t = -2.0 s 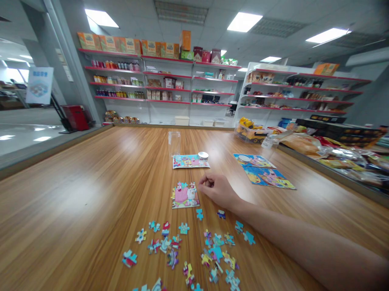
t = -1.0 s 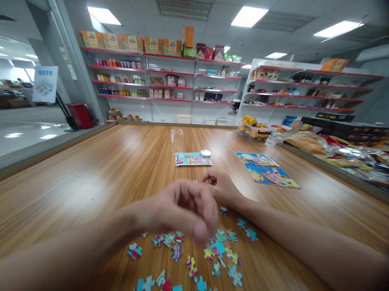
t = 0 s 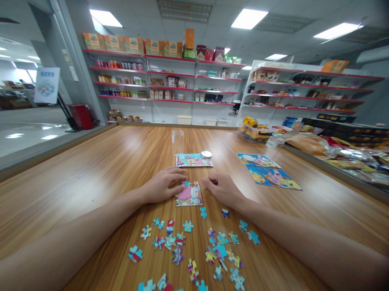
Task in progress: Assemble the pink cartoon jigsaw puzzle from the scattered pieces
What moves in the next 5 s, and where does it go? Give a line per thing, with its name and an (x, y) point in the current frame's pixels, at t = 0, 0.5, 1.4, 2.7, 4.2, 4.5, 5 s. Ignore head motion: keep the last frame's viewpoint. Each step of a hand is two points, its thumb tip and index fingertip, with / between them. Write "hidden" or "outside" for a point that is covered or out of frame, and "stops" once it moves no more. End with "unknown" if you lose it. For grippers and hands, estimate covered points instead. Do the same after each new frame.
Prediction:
white round lid: (207, 154) (206, 154) (215, 158) stops
left hand: (184, 187)/(189, 178) (184, 185)/(182, 167) (181, 178)/(183, 168) (185, 193)/(180, 192) stops
right hand: (203, 179)/(206, 191) (209, 165)/(209, 154) (221, 159)/(217, 162) (204, 187)/(211, 188) (206, 189)/(214, 191) (220, 220)/(219, 213) (219, 206)/(235, 202)

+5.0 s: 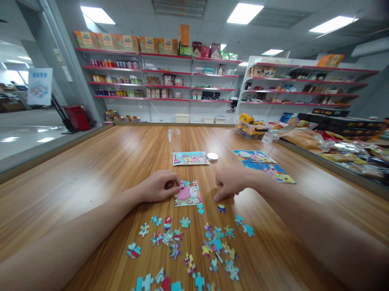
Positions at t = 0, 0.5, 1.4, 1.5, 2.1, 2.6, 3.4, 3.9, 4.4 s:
left hand: (181, 188)/(178, 189) (180, 188)/(169, 188) (169, 224)/(172, 222) (169, 223)/(171, 220) (170, 221)/(165, 217) (171, 220)/(163, 215) (173, 219)/(162, 214) (173, 218)/(162, 215) (173, 215)/(161, 211)
right hand: (216, 202)/(231, 197) (215, 202)/(231, 197) (215, 202)/(231, 198) (217, 206)/(232, 198) (225, 236)/(231, 209) (217, 243)/(220, 207) outside/(201, 269) unknown

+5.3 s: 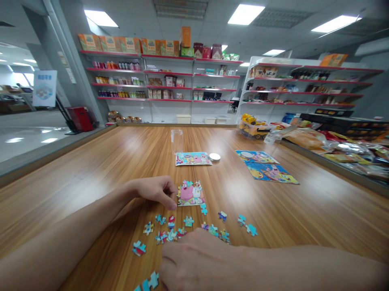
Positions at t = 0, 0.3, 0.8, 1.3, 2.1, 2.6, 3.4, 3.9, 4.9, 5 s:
left hand: (176, 211)/(164, 207) (177, 211)/(164, 205) (184, 181)/(170, 187) (189, 198)/(192, 197) stops
right hand: outside/(173, 280) outside/(170, 290) (199, 177)/(198, 179) (201, 182)/(197, 183) (206, 183)/(197, 188) (205, 183)/(193, 185) (207, 181)/(192, 184) stops

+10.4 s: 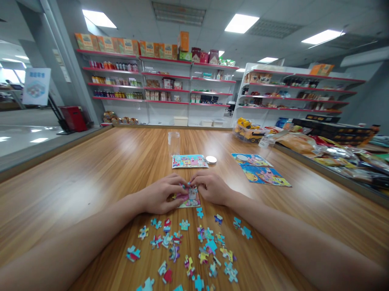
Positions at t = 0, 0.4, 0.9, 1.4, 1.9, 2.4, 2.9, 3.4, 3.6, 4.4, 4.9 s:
left hand: (185, 201)/(191, 198) (185, 201)/(191, 198) (185, 201)/(196, 190) (185, 201)/(196, 191) (185, 201)/(196, 190) (186, 202)/(196, 190) (185, 203)/(196, 190) (185, 203)/(196, 190) (184, 203)/(196, 190) (181, 181)/(179, 185) (172, 228)/(172, 221)
right hand: (200, 185)/(190, 187) (200, 183)/(190, 185) (202, 182)/(191, 182) (202, 182)/(191, 182) (201, 182)/(191, 183) (200, 182)/(191, 184) (201, 182)/(191, 184) (201, 182)/(192, 184) (201, 183)/(192, 184) (198, 173)/(199, 181) (196, 190)/(196, 191)

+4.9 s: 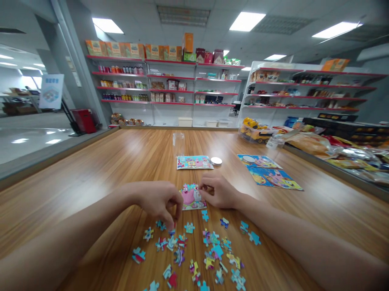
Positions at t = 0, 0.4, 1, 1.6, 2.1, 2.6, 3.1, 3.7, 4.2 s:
red, white and blue puzzle piece: (172, 230) (171, 228) hidden hidden (165, 228) (165, 228) (169, 230) (168, 200) (167, 210)
left hand: (176, 231)/(176, 224) (167, 226)/(170, 221) (164, 225)/(167, 217) (162, 235)/(169, 226) (164, 220)/(167, 219) (163, 235)/(167, 223) (168, 233)/(167, 225) (173, 196)/(174, 198) (165, 216)/(167, 207)

